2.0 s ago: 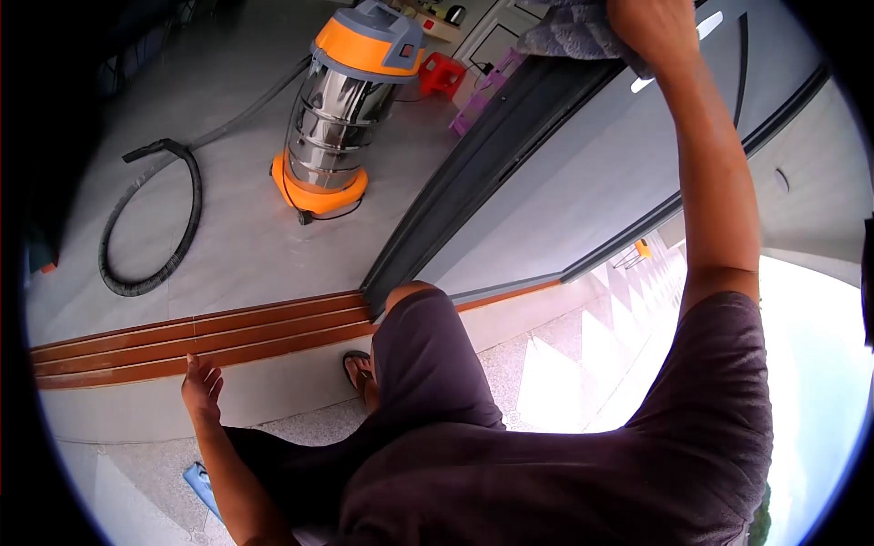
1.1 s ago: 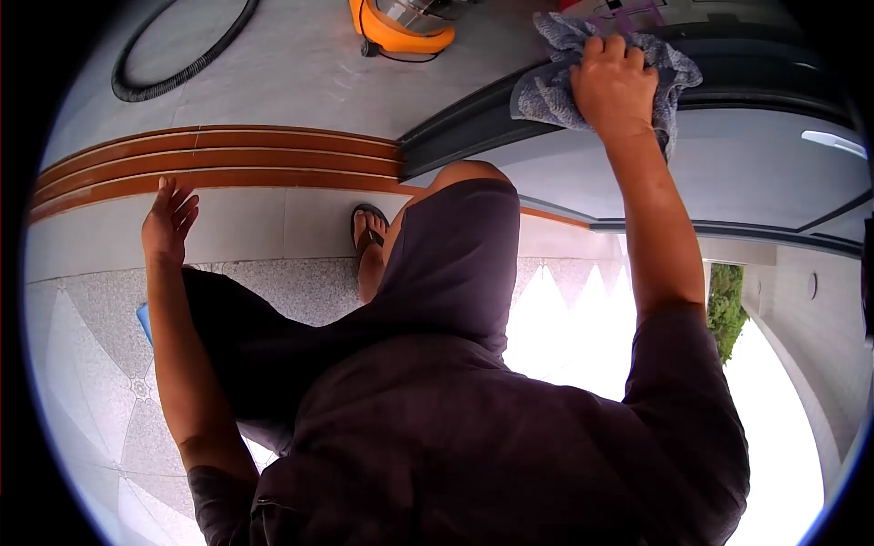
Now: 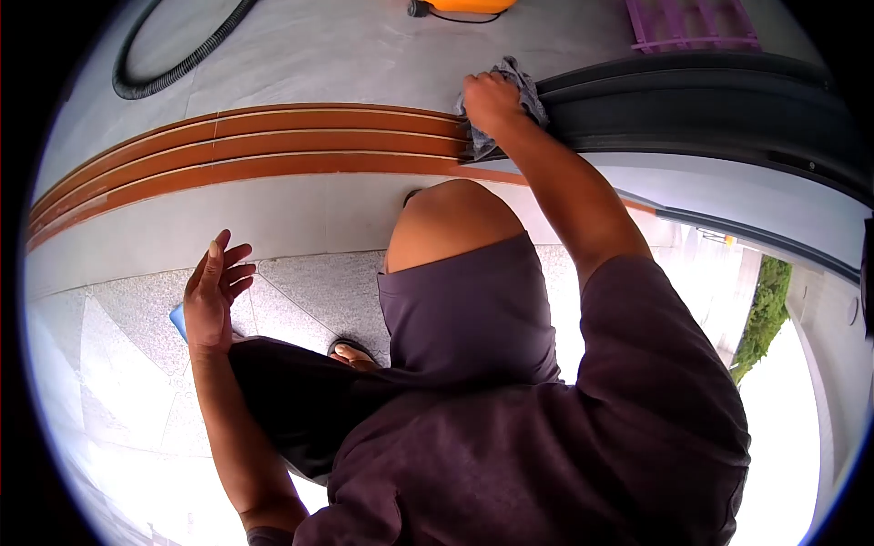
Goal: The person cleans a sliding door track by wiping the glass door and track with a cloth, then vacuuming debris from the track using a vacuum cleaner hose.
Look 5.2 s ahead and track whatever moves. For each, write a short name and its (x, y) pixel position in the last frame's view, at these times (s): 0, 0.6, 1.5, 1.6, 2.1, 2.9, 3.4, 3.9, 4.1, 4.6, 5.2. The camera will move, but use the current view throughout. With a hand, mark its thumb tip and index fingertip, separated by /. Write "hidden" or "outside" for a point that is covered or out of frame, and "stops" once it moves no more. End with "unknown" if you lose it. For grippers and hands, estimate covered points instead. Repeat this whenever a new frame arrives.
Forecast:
dark gray cloth: (516, 93) (422, 140) (461, 44) (463, 16) (350, 206) (336, 229) (381, 417) (195, 438) (109, 429) (85, 347) (85, 347)
light blue cloth: (178, 321) (178, 321) (206, 329) (204, 339) (126, 351) (123, 341) stops
left hand: (212, 244)/(230, 235) (217, 264)/(217, 267) (207, 366)/(220, 354) (216, 357)/(218, 356) (110, 378)/(102, 389) (268, 349)/(248, 337) unknown
right hand: (475, 93)/(472, 90) (426, 134)/(423, 126) outside outside (276, 200)/(243, 185) (296, 221)/(280, 222) outside (433, 326)/(467, 300) (465, 498)/(492, 442) outside/(488, 458) (582, 348)/(573, 303)

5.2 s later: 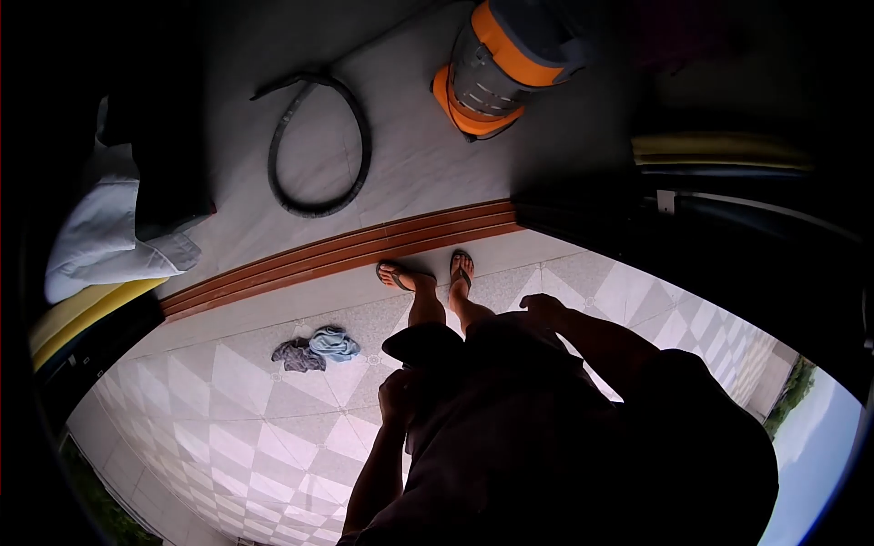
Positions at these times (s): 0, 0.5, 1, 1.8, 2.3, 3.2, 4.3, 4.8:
black vacuum hose with nozzle: (314, 210) (314, 210) (314, 210) (314, 210) (314, 210) (341, 218) (257, 296) (302, 300)
left hand: (417, 379)/(418, 370) (306, 338)/(304, 332) (315, 259)/(313, 259) (309, 301)/(312, 305) (386, 270)/(370, 273) (376, 285)/(372, 287) (335, 292)/(296, 286) (367, 353)/(359, 336)
right hand: (515, 318)/(525, 309) (560, 107)/(556, 119) (586, 42)/(579, 65) (589, 51)/(595, 57) (456, 157)/(463, 144) (398, 193)/(399, 188) (302, 242)/(310, 237) (382, 269)/(389, 276)

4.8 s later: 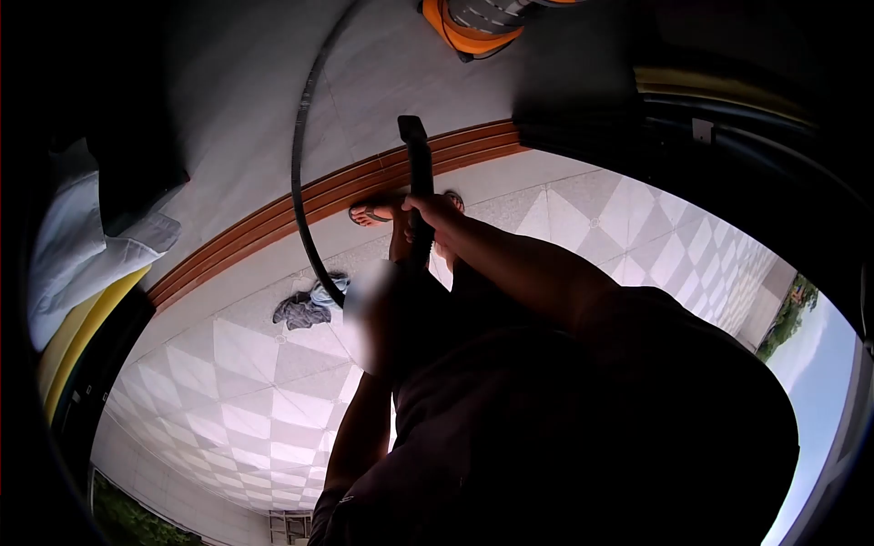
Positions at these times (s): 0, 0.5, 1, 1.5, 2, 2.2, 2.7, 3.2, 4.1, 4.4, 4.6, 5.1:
black vacuum hose with nozzle: (310, 253) (390, 240) (397, 238) (402, 238) (402, 241) (406, 233) (418, 237) (421, 233) stops
left hand: (394, 300)/(382, 282) (432, 261)/(424, 264) (447, 249)/(441, 240) (426, 291)/(413, 283) stops
right hand: (403, 201)/(410, 208) (500, 182)/(501, 190) (506, 178)/(506, 184) (515, 180)/(516, 187) (517, 184)/(519, 191) (535, 179)/(537, 185) (525, 180)/(526, 187) (527, 177)/(528, 183) (529, 183)/(530, 190) (519, 181)/(520, 188) (519, 179)/(520, 186) (508, 175)/(510, 182)

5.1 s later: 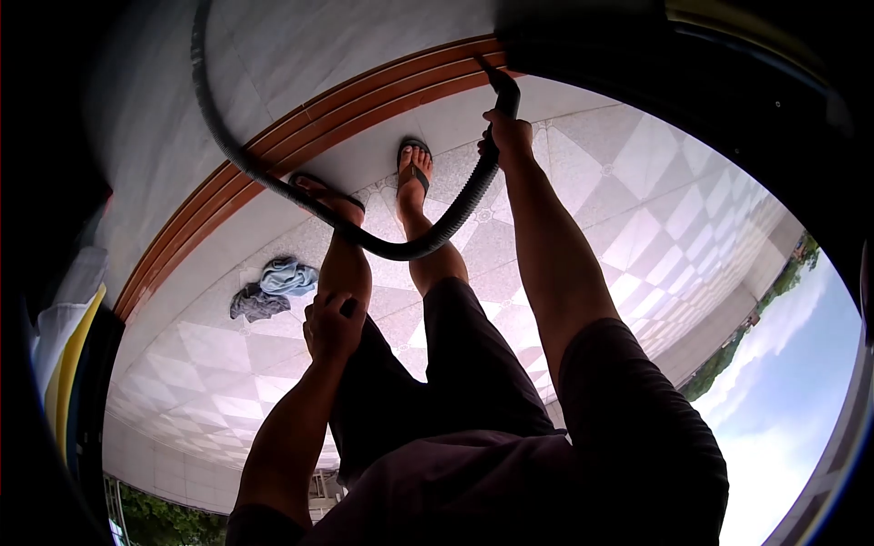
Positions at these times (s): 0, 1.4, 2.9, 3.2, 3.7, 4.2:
black vacuum hose with nozzle: (348, 229) (361, 193) (311, 188) (373, 168) (424, 147) (473, 134)
right hand: (487, 113)/(491, 123) (456, 125)/(466, 133) (342, 144)/(336, 131) (478, 102)/(466, 81) (468, 133)/(474, 124) (560, 97)/(561, 93)

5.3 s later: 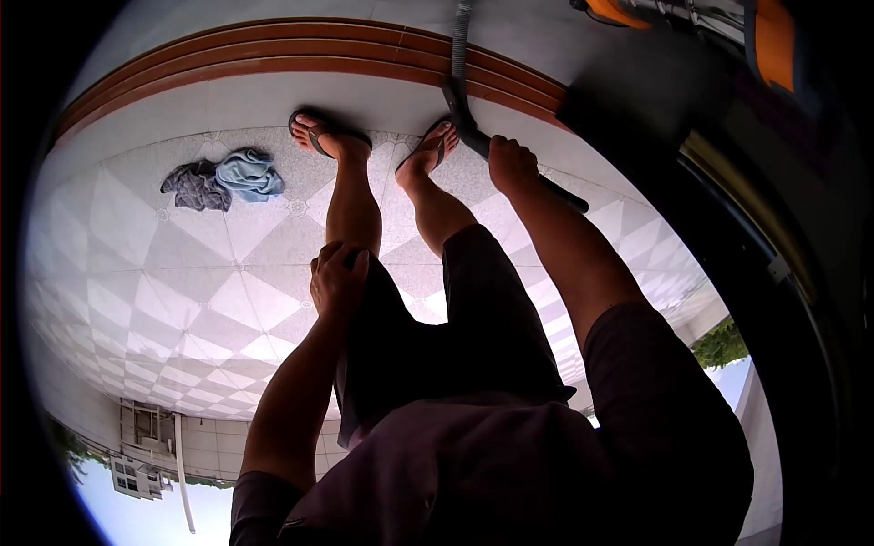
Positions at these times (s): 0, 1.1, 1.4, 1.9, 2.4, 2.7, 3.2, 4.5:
black vacuum hose with nozzle: (463, 115) (540, 138) (524, 134) (517, 137) (540, 139) (529, 135) stops
right hand: (499, 152)/(504, 147) (561, 160)/(565, 155) (547, 159)/(551, 151) (536, 164)/(541, 155) (559, 164)/(564, 156) (550, 163)/(553, 155) stops

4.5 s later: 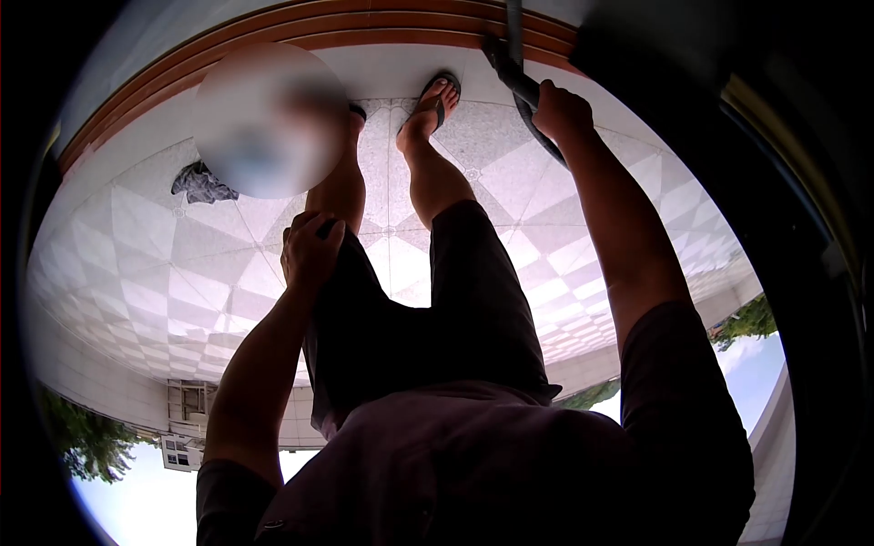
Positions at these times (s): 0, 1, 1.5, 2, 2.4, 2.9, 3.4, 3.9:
black vacuum hose with nozzle: (518, 82) (499, 90) (510, 110) (486, 69) (427, 95) (477, 84) (525, 97) (562, 104)
left hand: (339, 226)/(329, 216) (339, 227)/(328, 217) (338, 226)/(328, 218) (331, 226)/(323, 218) (319, 228)/(312, 220) (313, 227)/(305, 217) (316, 221)/(305, 215) (430, 254)/(415, 249)
right hand: (543, 110)/(549, 99) (526, 114)/(529, 105) (540, 120)/(554, 105) (480, 109)/(491, 96) (447, 114)/(451, 99) (502, 111)/(509, 102) (550, 127)/(558, 116) (587, 134)/(591, 122)

